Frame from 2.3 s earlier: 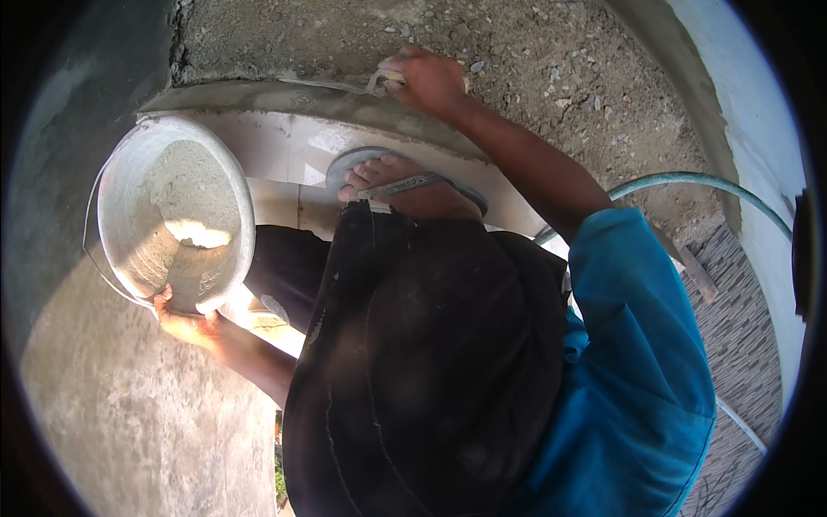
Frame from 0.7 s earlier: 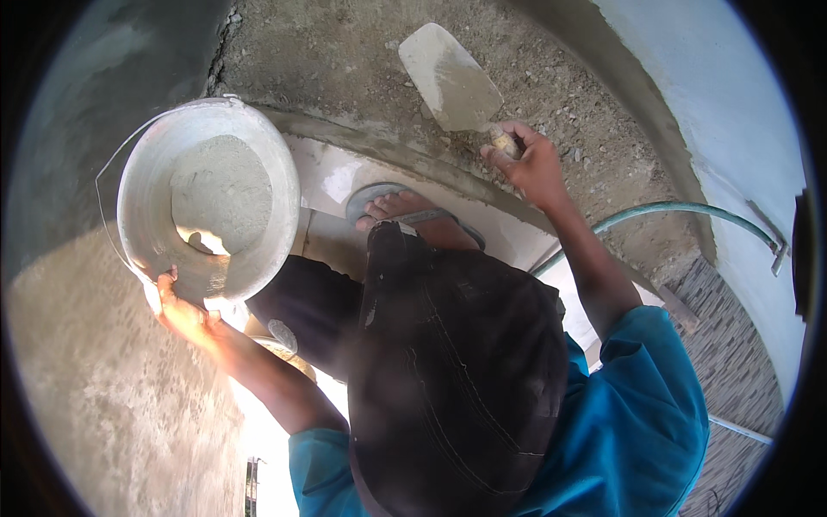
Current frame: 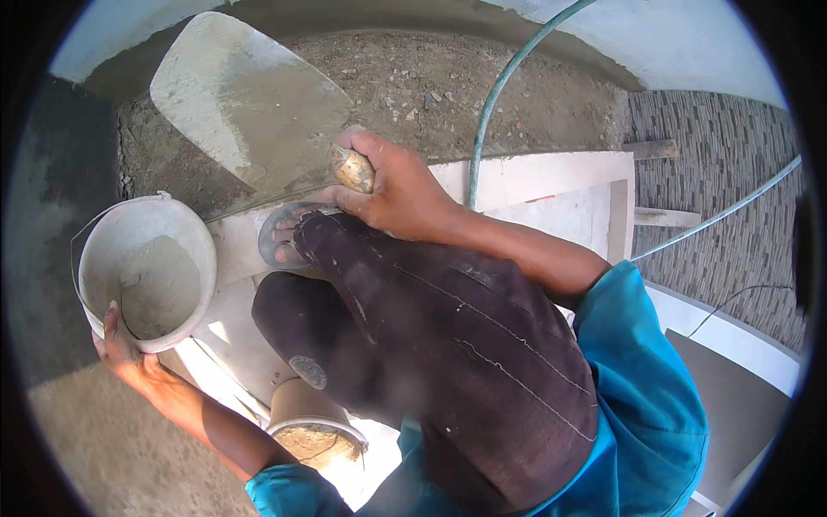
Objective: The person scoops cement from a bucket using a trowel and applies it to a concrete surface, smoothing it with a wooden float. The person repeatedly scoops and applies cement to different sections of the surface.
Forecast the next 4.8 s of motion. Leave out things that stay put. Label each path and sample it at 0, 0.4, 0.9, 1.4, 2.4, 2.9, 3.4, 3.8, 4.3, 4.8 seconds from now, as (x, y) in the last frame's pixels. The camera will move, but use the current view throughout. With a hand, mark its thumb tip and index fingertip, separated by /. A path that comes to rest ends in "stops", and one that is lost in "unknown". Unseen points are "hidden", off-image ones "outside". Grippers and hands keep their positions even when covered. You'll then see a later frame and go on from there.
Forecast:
cement bucket with wire handle: (149, 273) (140, 269) (147, 279) (127, 327) (291, 308) (357, 232) (357, 215) (418, 288) (471, 281) (466, 271)
metal trowel with wooden handle: (261, 114) (509, 87) (639, 139) (569, 107) (439, 58) (414, 59) (460, 77) (526, 109) (432, 253) (426, 267)
left hand: (112, 305)/(103, 298) (99, 296)/(90, 286) (109, 315)/(99, 306) (103, 367)/(92, 365) (300, 390)/(268, 396) (373, 317)/(321, 322) (396, 299)/(343, 334) (457, 350)/(416, 374) (491, 308)/(458, 332) (487, 307)/(457, 328)
right hand: (327, 195)/(335, 157) (470, 184)/(487, 157) (595, 184)/(605, 183) (550, 132)/(554, 135) (457, 95)/(460, 88) (444, 92)/(441, 88) (487, 107)/(484, 99) (545, 117)/(538, 103) (475, 198)/(451, 191) (472, 224)/(452, 220)

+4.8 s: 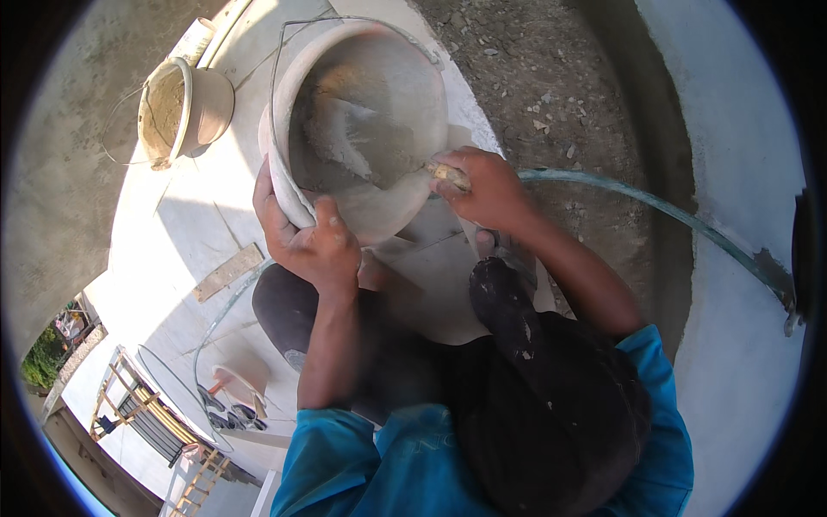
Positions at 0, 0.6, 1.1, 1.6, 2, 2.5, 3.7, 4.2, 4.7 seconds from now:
cement bucket with wire handle: (357, 132) (276, 128) (286, 126) (304, 121) stops
metal trowel with wooden handle: (366, 142) (398, 124) (585, 256) (556, 199) (498, 124) (480, 117) (484, 114) (479, 130) (488, 139)
left hand: (320, 200)/(284, 158) (267, 174)/(266, 176) (273, 173)/(258, 197) (471, 193)/(467, 174) (474, 200)/(469, 192) (476, 207)/(471, 200) (478, 195)/(478, 172) (476, 193)/(474, 174) (478, 191)/(471, 185)
right hand: (435, 187)/(433, 165) (458, 190)/(458, 159) (590, 301)/(594, 285) (568, 238)/(570, 227) (521, 170)/(526, 157) (505, 157)/(511, 142) (511, 159)/(519, 141) (513, 182)/(518, 168) (519, 185)/(520, 170)

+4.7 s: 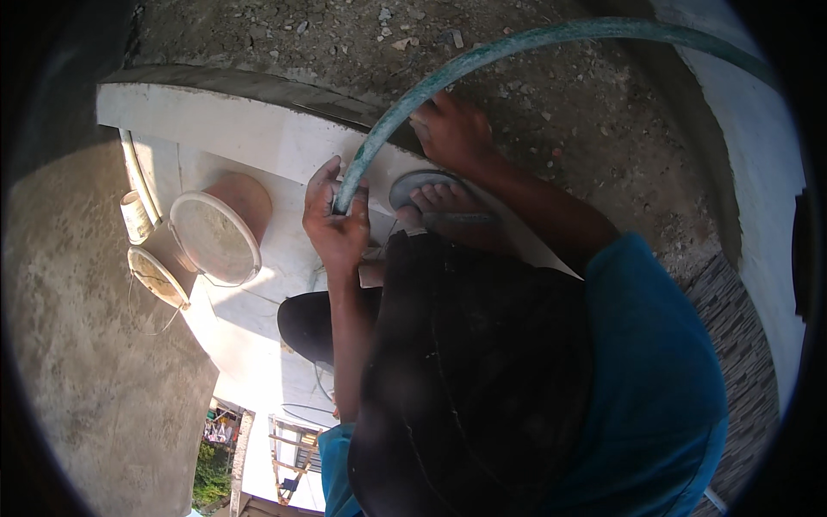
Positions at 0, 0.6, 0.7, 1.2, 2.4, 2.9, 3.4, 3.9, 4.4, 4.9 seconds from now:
metal trowel with wooden handle: (351, 114) (355, 89) (350, 94) (326, 102) (402, 104) (411, 121) (405, 138) (397, 113) (380, 128) (490, 124)
green garden hose: (403, 107) (399, 110) (396, 113) (397, 111) (377, 94) (369, 87) (375, 79) (366, 88) (371, 87) (410, 102)
left hand: (361, 184)/(352, 185) (357, 183)/(349, 183) (357, 185)/(350, 183) (358, 183)/(349, 181) (337, 176)/(328, 185) (332, 172)/(324, 183) (333, 167)/(325, 176) (330, 169)/(322, 176) (337, 169)/(326, 174) (356, 171)/(341, 159)
right hand: (419, 127)/(409, 110) (417, 107)/(416, 88) (411, 106)/(409, 87) (400, 113)/(391, 91) (456, 119)/(453, 98) (465, 143)/(460, 124) (470, 161)/(459, 138) (457, 133)/(453, 108) (445, 147)/(436, 123) (533, 168)/(539, 146)

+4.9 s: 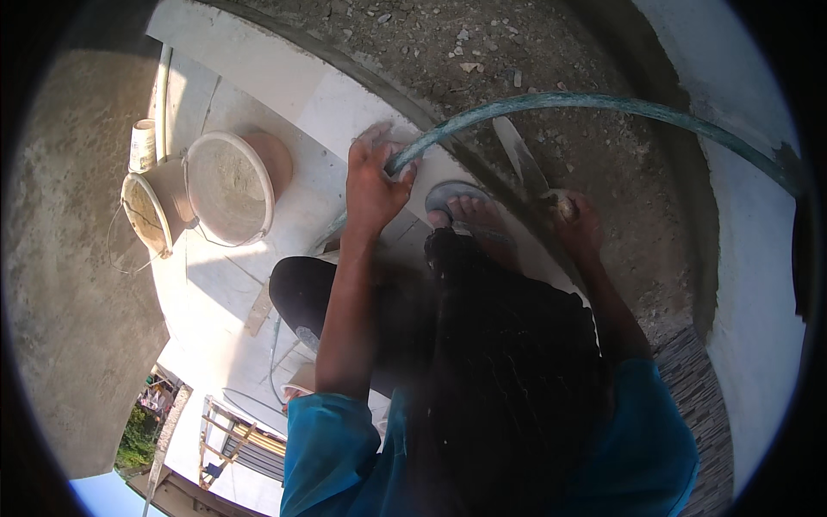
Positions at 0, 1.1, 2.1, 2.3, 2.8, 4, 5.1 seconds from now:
cement bucket with wire handle: (236, 186) (245, 149) (330, 294) (373, 312) (410, 316) (405, 270) (342, 288)
metal trowel with wooden handle: (526, 163) hidden (523, 138) (439, 240) (415, 275) (424, 245) (498, 151)
green garden hose: (463, 120) (477, 129) stops
left hand: (407, 163)/(398, 147) (260, 190)/(264, 179) (317, 362)/(300, 346) (372, 376)/(345, 360) (407, 372)/(373, 356) (393, 330)/(355, 308) (333, 357)/(310, 342)
right hand: (553, 211)/(563, 194) (623, 324)/(630, 317) (572, 217)/(576, 197) (525, 249)/(511, 226) (483, 262)/(469, 240) (497, 252)/(491, 230) (533, 183)/(535, 169)

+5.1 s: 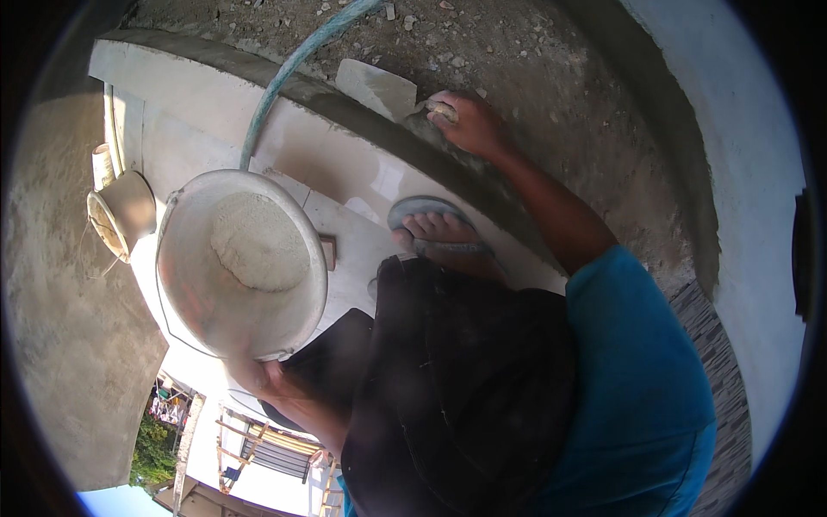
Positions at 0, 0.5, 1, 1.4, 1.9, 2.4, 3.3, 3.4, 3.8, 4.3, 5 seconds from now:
cement bucket with wire handle: (242, 264) (198, 309) (192, 308) (196, 298) (201, 292) (200, 291) hidden hidden hidden hidden hidden
metal trowel with wooden handle: (382, 92) (362, 103) (348, 112) (361, 118) (408, 122) (391, 133) (379, 107) (374, 108) (358, 124) (407, 120) (403, 157)
left hand: (238, 332)/(226, 321) (204, 371)/(195, 355) (198, 367)/(192, 355) (195, 356)/(197, 344) (196, 346)/(197, 337) (195, 343)/(198, 333) unknown
right hand: (432, 117)/(435, 102) (416, 122)/(417, 104) (405, 130)/(404, 109) (424, 140)/(426, 117) (458, 144)/(460, 126) (445, 155)/(445, 137) (434, 128)/(436, 108) (430, 129)/(431, 108) (420, 142)/(422, 119) (455, 139)/(457, 121) (467, 183)/(465, 162)

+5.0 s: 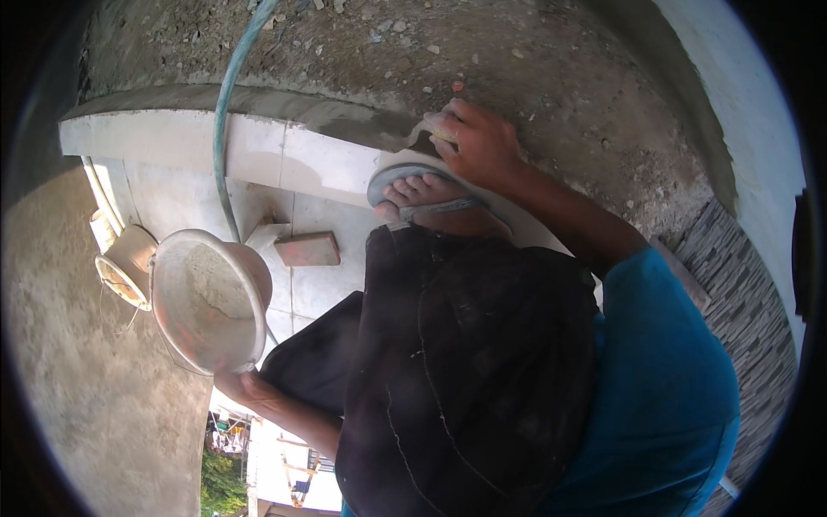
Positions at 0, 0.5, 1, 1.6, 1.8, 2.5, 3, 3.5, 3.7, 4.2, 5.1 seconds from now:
cement bucket with wire handle: hidden (212, 292) (213, 299) (212, 272) (215, 248) (224, 233) (235, 218) (239, 200) (236, 198) (227, 214) (229, 215)
metal trowel with wooden handle: (366, 134) (325, 87) (272, 101) (338, 112) (301, 119) (278, 173) (294, 146) (468, 74) (469, 67) (425, 102) (400, 113)
right hand: (438, 143)/(430, 121) (383, 93)/(381, 72) (332, 103)/(324, 81) (418, 112)/(409, 87) (412, 132)/(385, 96) (359, 176)/(346, 150) (397, 192)/(398, 155) (529, 151)/(531, 124) (522, 116)/(523, 93) (478, 118)/(473, 100) (455, 123)/(450, 105)

